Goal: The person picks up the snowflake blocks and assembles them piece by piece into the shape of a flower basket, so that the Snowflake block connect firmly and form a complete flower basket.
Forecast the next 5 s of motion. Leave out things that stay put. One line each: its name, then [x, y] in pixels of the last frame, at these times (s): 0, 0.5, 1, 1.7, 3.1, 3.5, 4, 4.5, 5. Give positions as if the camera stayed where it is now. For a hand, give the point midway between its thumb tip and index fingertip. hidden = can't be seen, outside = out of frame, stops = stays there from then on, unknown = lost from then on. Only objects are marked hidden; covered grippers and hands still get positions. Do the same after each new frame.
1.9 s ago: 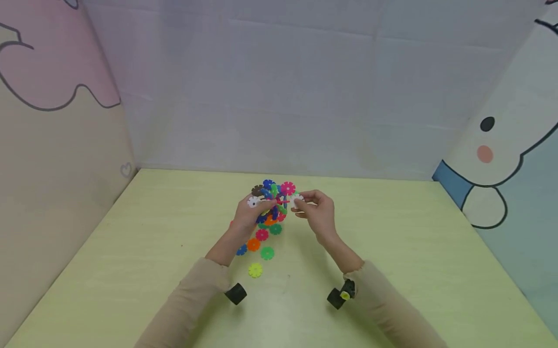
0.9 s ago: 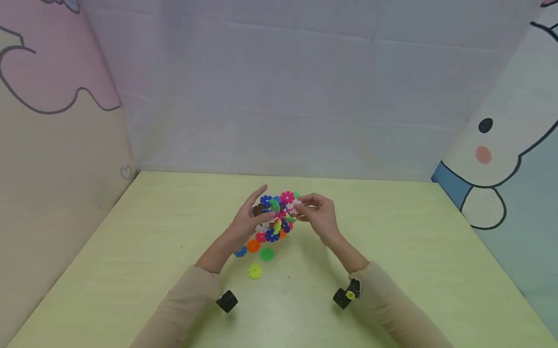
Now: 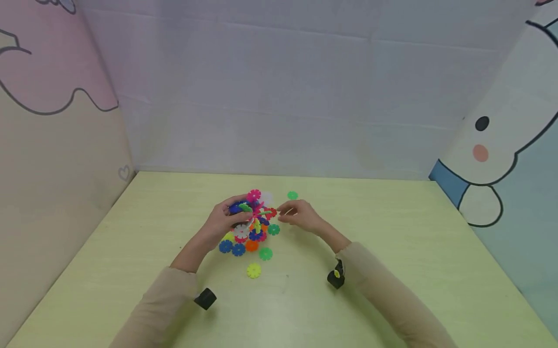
multicolored snowflake block basket: [251, 216] [251, 216] [262, 214] [277, 213] [279, 208] [280, 208] [282, 224] [246, 208] [244, 206]
white snowflake block: [266, 199] [265, 197] [276, 196] [291, 196] [292, 191] [288, 191] [283, 202] [243, 188] [240, 187]
dark green snowflake block: [274, 229] [275, 229] [294, 209] [300, 206] [299, 200] [296, 197] [294, 206] [256, 189] [253, 187]
left hand: [249, 205] [247, 203] [258, 203] [273, 204] [278, 200] [275, 200] [283, 208] [244, 193] [239, 190]
right hand: [276, 215] [273, 231] [291, 208] [298, 204] [299, 198] [296, 195] [292, 204] [271, 230] [264, 258]

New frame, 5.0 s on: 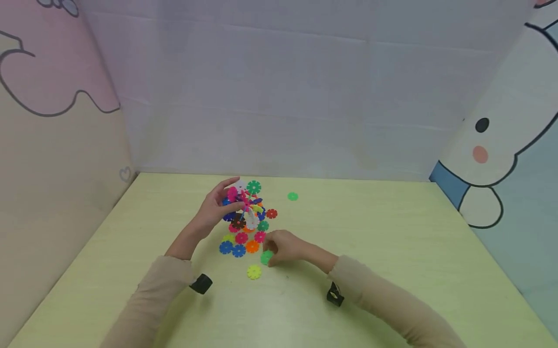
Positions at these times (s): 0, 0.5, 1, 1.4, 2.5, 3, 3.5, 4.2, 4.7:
multicolored snowflake block basket: [244, 207] [268, 210] [283, 217] [284, 218] [273, 235] [241, 212] [245, 210] [265, 218] [276, 221]
white snowflake block: [241, 188] [263, 191] [276, 198] [277, 199] [258, 222] [224, 202] [229, 200] [249, 208] [260, 211]
dark green snowflake block: [254, 188] [277, 192] [291, 198] [291, 199] [270, 215] [234, 194] [239, 192] [258, 199] [269, 202]
light green snowflake block: [267, 257] [296, 215] [306, 206] [304, 207] [284, 215] [249, 193] [253, 191] [273, 197] [284, 199]
yellow snowflake block: [254, 272] [254, 272] [254, 272] [254, 272] [254, 272] [254, 272] [257, 274] [296, 208] [298, 206]
left hand: [239, 191] [263, 198] [279, 204] [281, 205] [269, 218] [234, 199] [237, 197] [257, 205] [269, 209]
right hand: [265, 259] [294, 214] [305, 204] [302, 205] [283, 213] [261, 248] [254, 276] [294, 207] [297, 204]

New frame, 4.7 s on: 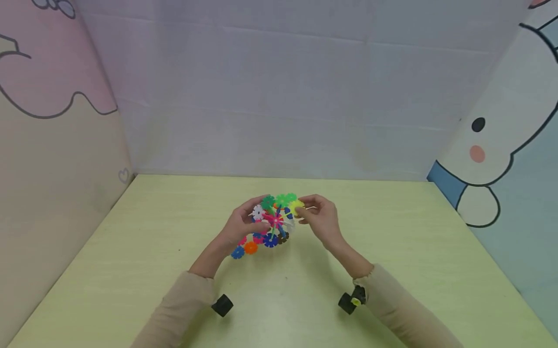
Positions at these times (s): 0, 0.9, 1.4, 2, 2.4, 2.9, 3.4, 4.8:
multicolored snowflake block basket: [275, 221] [276, 219] [275, 219] [274, 219] [245, 202] [240, 201] [249, 202] [273, 210]
white snowflake block: [258, 212] [265, 216] [264, 217] [262, 217] [231, 197] [226, 195] [234, 197] hidden
dark green snowflake block: [268, 203] [274, 205] [273, 207] [272, 207] [241, 188] [235, 187] [244, 188] [266, 199]
light green snowflake block: [282, 200] [285, 199] [283, 200] [281, 200] [251, 183] [245, 181] [254, 182] [275, 190]
yellow snowflake block: [296, 207] [297, 204] [295, 204] [292, 206] [264, 190] [257, 188] [267, 190] [288, 195]
red snowflake block: [270, 214] [270, 214] [270, 214] [270, 214] [270, 214] [270, 213] [277, 220] [297, 205]
left hand: [268, 210] [274, 205] [273, 205] [273, 206] [241, 188] [236, 188] [244, 189] [268, 199]
right hand: [295, 205] [297, 203] [298, 203] [293, 204] [282, 202] [268, 214] [276, 219] [297, 203]

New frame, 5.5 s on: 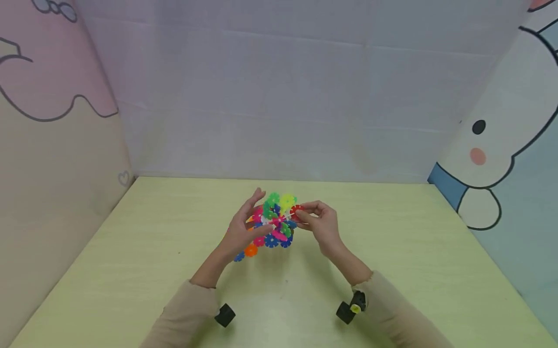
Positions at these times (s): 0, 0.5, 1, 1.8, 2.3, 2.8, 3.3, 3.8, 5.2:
multicolored snowflake block basket: [276, 221] [272, 233] [268, 235] [249, 223] [256, 225] [268, 224] [274, 226] [271, 224] [270, 233]
dark green snowflake block: [269, 210] [264, 227] [258, 229] hidden hidden hidden hidden hidden hidden
light green snowflake block: [274, 199] [268, 215] [260, 219] [236, 210] [242, 209] [255, 209] [261, 212] [259, 212] [257, 230]
yellow snowflake block: [288, 201] [280, 212] [273, 216] [248, 204] [254, 203] [267, 203] [273, 205] [270, 204] [263, 219]
red snowflake block: [296, 212] [291, 221] [284, 219] [262, 207] [269, 206] [281, 206] [286, 208] [283, 206] [274, 212]
light green snowflake block: [292, 199] [292, 199] [292, 199] [292, 199] [294, 207] [297, 217] [296, 218] [292, 216] [284, 219]
left hand: [268, 208] [273, 220] [268, 224] [244, 211] [251, 211] [265, 213] [271, 215] [269, 215] [269, 224]
right hand: [297, 210] [291, 218] [283, 216] [287, 197] [294, 205] [297, 213] [296, 215] [291, 213] [283, 217]

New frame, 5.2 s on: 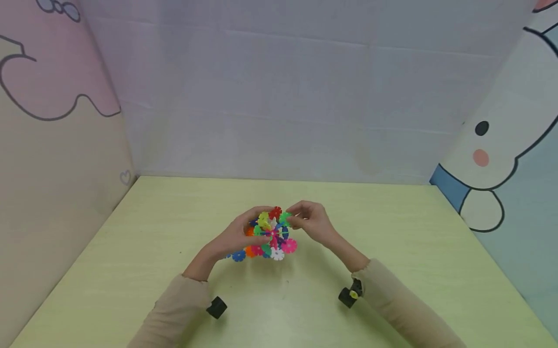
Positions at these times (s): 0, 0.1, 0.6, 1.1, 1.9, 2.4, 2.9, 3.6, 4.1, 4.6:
multicolored snowflake block basket: [271, 233] [269, 233] [228, 218] [227, 218] [246, 222] [270, 222] [272, 224] [277, 225] [278, 224] [281, 220]
light green snowflake block: [258, 230] [256, 231] [212, 216] [211, 217] [230, 222] [253, 223] [256, 224] [262, 227] stops
yellow snowflake block: [264, 219] [261, 220] [216, 205] [215, 206] [235, 209] [257, 210] [260, 211] stops
red snowflake block: [276, 213] [273, 214] [228, 198] [227, 199] [246, 202] [269, 202] [271, 204] [271, 204] [272, 203] [273, 200]
light green snowflake block: [285, 219] [283, 219] [240, 202] [239, 203] [259, 206] [281, 207] [284, 208] [283, 206] [284, 205] [286, 202]
dark green snowflake block: hidden hidden [263, 229] [263, 229] [283, 222] [293, 217] [294, 218] [293, 215] [292, 213] [295, 210]
left hand: [270, 224] [268, 225] [224, 210] [222, 210] [241, 213] [264, 215] [267, 217] [270, 216] stops
right hand: [285, 217] [283, 216] [266, 229] [259, 230] [281, 221] [294, 214] [295, 215] [294, 214] [294, 212] [294, 206]

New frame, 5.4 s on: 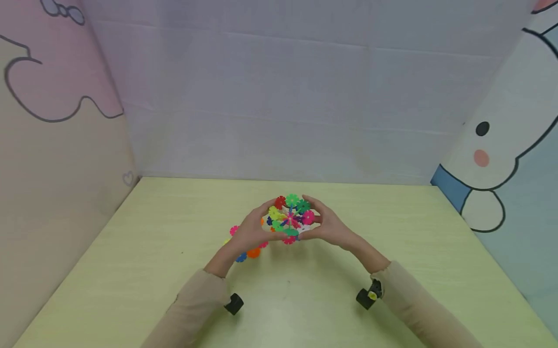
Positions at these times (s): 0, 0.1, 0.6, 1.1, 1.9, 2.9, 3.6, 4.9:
multicolored snowflake block basket: [290, 218] [292, 218] [318, 209] [332, 216] stops
yellow snowflake block: [275, 213] [278, 212] [305, 204] [319, 211] stops
red snowflake block: [280, 202] [283, 201] [309, 196] [321, 202] stops
light green snowflake block: [292, 200] [295, 199] [319, 195] [332, 201] stops
dark green snowflake block: [303, 207] [305, 205] [329, 198] [342, 206] hidden [343, 206] stops
blue snowflake block: [242, 257] [242, 257] [242, 257] [242, 257] [242, 257] [242, 255] [241, 247] [272, 227]
orange snowflake block: [254, 252] [254, 252] [254, 252] [254, 252] [254, 252] [254, 252] [257, 252] [283, 226]
left hand: [282, 216] [285, 215] [311, 206] [322, 212] [270, 225] [240, 257] [240, 248] [274, 227]
right hand: [298, 215] [301, 213] [326, 205] [340, 211] [325, 215] [263, 247] [256, 254] [281, 228]

